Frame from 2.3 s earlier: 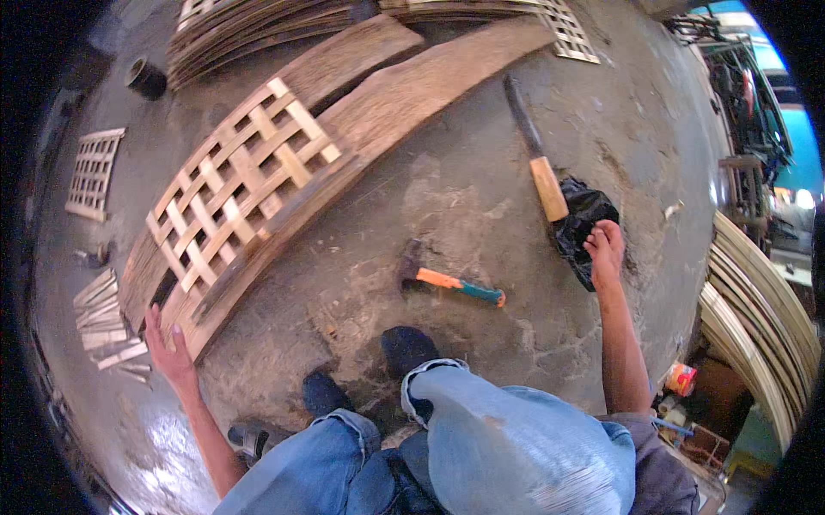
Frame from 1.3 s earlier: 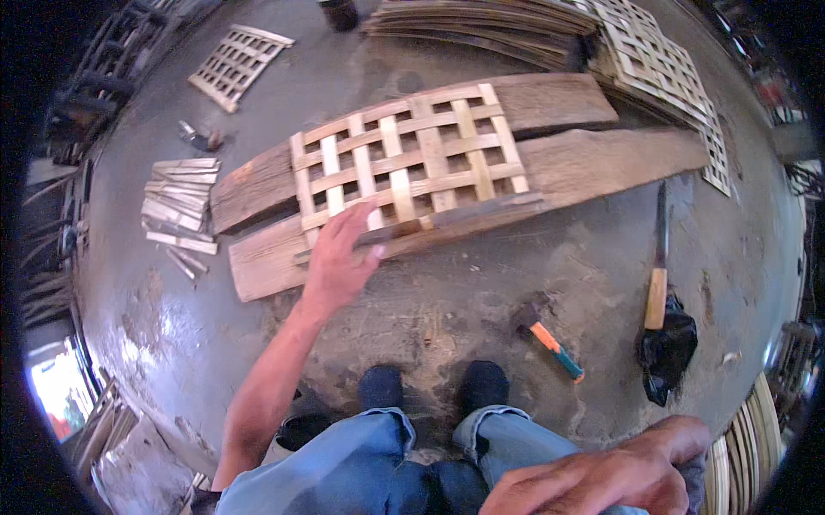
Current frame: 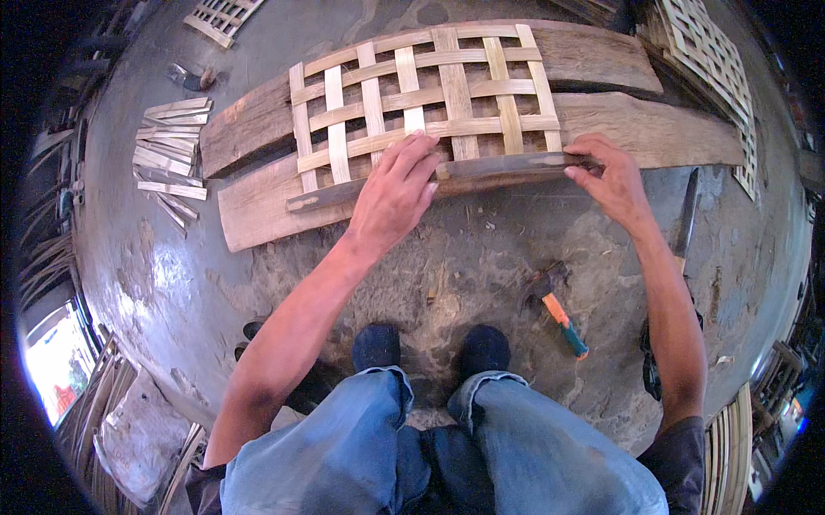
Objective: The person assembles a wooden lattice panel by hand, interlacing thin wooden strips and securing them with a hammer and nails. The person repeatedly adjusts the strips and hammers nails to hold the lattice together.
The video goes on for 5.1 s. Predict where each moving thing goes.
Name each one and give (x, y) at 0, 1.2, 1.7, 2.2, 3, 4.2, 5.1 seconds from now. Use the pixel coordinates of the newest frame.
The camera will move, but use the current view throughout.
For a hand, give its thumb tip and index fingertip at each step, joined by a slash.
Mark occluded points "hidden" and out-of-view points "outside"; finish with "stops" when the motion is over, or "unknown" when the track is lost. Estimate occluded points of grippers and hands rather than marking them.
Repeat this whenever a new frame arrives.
woven bamboo lattice panel: (423, 109) (422, 98) (419, 89) (422, 84) (423, 102) (429, 97) (432, 104)
machete with wooden handle: (687, 225) (687, 225) (687, 225) (687, 225) (677, 246) (639, 227) (660, 254)
left hand: (425, 188)/(437, 158) (415, 167)/(433, 134) (504, 159)/(536, 144) (508, 157)/(538, 144) (403, 194)/(406, 155) (403, 167)/(411, 115) (313, 126)/(310, 133)
right hand: (570, 174)/(568, 150) (554, 157)/(563, 134) (553, 165)/(564, 135) (561, 165)/(567, 136) (663, 277)/(680, 271) (600, 264)/(620, 260) (551, 95)/(556, 115)

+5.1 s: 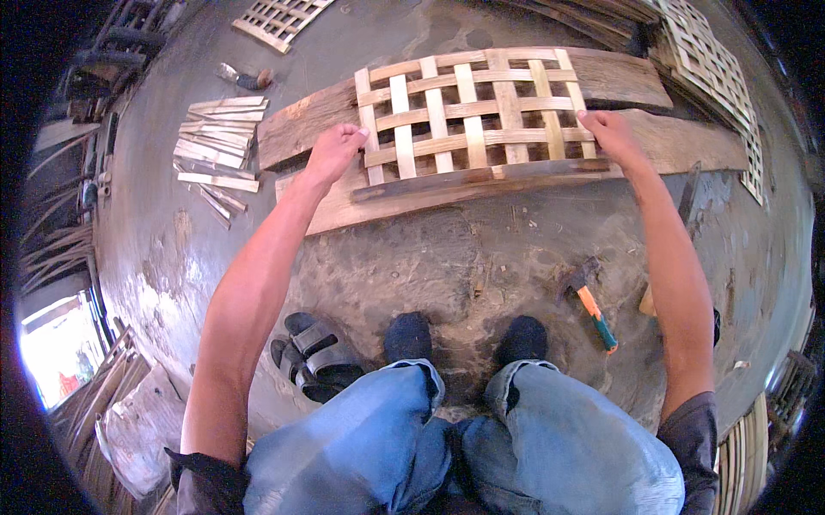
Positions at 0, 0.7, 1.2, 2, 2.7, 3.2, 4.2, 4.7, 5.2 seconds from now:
woven bamboo lattice panel: (473, 118) (468, 82) (480, 100) (504, 52) (516, 54) (522, 51) (536, 82) (539, 93) (522, 84)
dark bamboo edge strip: (481, 175) (486, 164) (487, 153) (493, 39) (512, 46) (518, 44) hidden hidden hidden
machete with wooden handle: (683, 219) (683, 219) (683, 219) (666, 235) (637, 186) (647, 180) (625, 189) (654, 171) (741, 243)
left hand: (369, 130)/(363, 138) (351, 109)/(358, 118) (415, 171)/(411, 119) (429, 65)/(458, 28) (450, 79)/(482, 41) (460, 77)/(488, 33) (485, 101)/(501, 72) (482, 110)/(502, 76) (428, 105)/(471, 59)
right hand: (578, 112)/(581, 130) (602, 102)/(607, 103) (570, 96)/(571, 105) (642, 264)/(659, 259) (625, 323)/(653, 245) (626, 312)/(659, 235) (609, 327)/(647, 250) (624, 317)/(660, 252) (699, 286)/(700, 266)

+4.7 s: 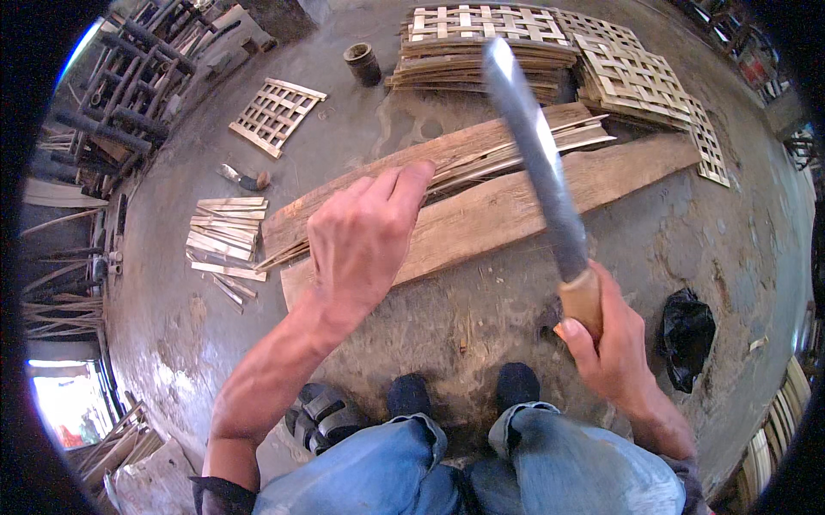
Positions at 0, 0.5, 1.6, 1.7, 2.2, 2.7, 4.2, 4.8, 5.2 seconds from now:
woven bamboo lattice panel: (449, 173) (443, 168) (424, 186) (424, 192) (425, 195) (426, 195) (431, 198) stops
dark bamboo edge strip: hidden hidden (432, 224) (438, 235) (452, 247) stops
machete with wooden handle: (552, 200) (688, 228) (666, 273) stops
left hand: (412, 195)/(420, 168) (382, 197)/(402, 159) (403, 236)/(417, 214) (411, 250)/(424, 231) (424, 269)/(441, 247) (446, 263)/(450, 240) (456, 256)/(451, 246) (458, 255)/(451, 242) (454, 262)/(456, 238)
right hand: (568, 326)/(592, 264) (661, 284)/(663, 267) (568, 185)/(553, 194) (564, 191)/(553, 197) (563, 197)/(560, 196) (546, 207)/(546, 203) (513, 409)/(520, 407) (500, 213)/(499, 210) (540, 199)/(541, 194)

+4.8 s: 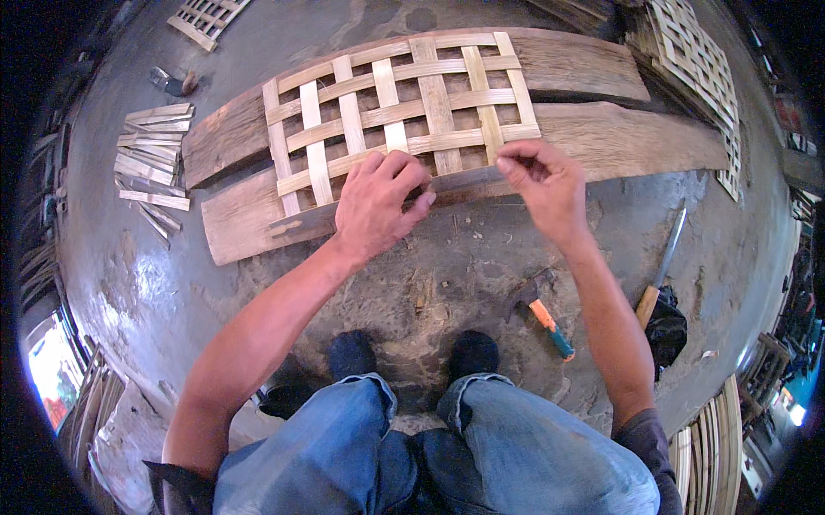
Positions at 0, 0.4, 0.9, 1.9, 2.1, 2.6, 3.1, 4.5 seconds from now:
dark bamboo edge strip: (432, 184) (428, 185) (415, 177) (417, 176) (419, 177) (418, 175) (413, 175) (423, 177)
left hand: (426, 199)/(421, 181) (421, 207)/(427, 176) (407, 193)/(416, 166) (406, 194)/(417, 164) (406, 192)/(419, 164) (421, 191)/(418, 168) (412, 191)/(409, 169) (414, 191)/(421, 173)
right hand: (500, 161)/(498, 154) (550, 148)/(552, 140) (528, 148)/(529, 139) (448, 173)/(451, 164) (453, 169)/(455, 161) outside (430, 352)/(419, 314) (510, 201)/(506, 173)

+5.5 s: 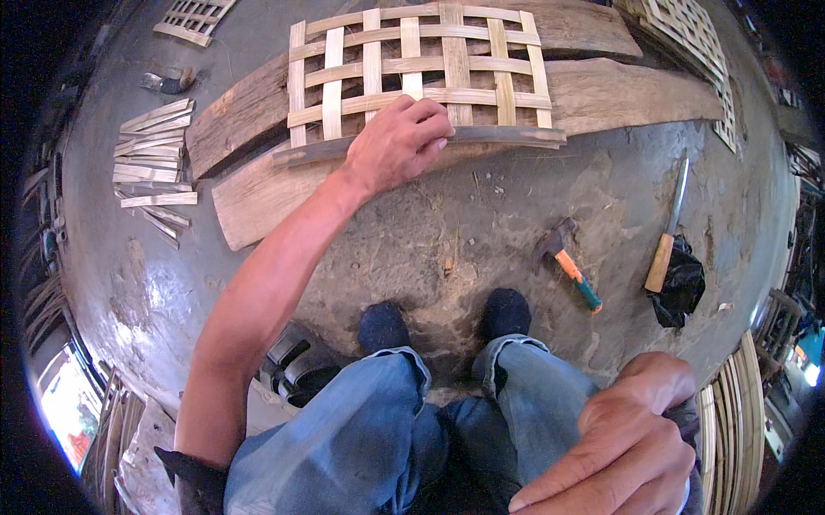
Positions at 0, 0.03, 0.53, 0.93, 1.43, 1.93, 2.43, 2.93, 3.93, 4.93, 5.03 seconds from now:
claw hammer with orange and teal handle: (567, 264) (567, 264) (567, 264) (567, 264) (567, 264) (567, 264) (567, 264) (567, 264) (513, 151) (529, 144) (529, 146)
left hand: (439, 144)/(446, 133) (438, 144)/(445, 133) (434, 141)/(442, 127) (434, 141)/(442, 126) (436, 140)/(442, 126) (434, 140)/(445, 123) (450, 137)/(451, 104) (450, 134)/(448, 106) (454, 132)/(450, 105) (448, 134)/(445, 94) (440, 131)/(438, 98)
right hand: outside outside (468, 120)/(467, 113) (465, 126)/(465, 119) (468, 128)/(466, 117) (469, 133)/(465, 121) (470, 139)/(467, 127) (501, 147)/(502, 126) (507, 160)/(512, 153) (525, 149)/(522, 153) (525, 151)/(521, 154)

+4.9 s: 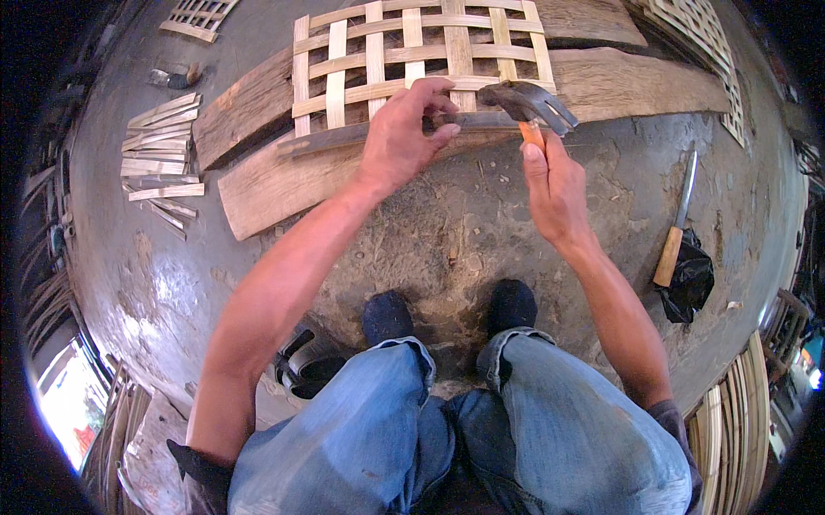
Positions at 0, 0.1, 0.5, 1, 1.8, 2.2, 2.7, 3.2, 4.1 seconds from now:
claw hammer with orange and teal handle: (532, 134) (532, 136) (521, 137) (524, 144) (512, 118) (511, 117) (498, 128) (530, 120) (545, 111)
left hand: (453, 128)/(449, 88) (445, 124)/(442, 91) (434, 127)/(429, 114) (437, 130)/(431, 119) (436, 128)/(429, 118) stops
right hand: (530, 141)/(527, 146) (530, 142)/(526, 146) (520, 149)/(528, 152) (517, 169)/(520, 147) (520, 138)/(525, 142) (515, 140)/(530, 144) (504, 147)/(524, 148) (518, 144)/(537, 144) (529, 139)/(538, 134)

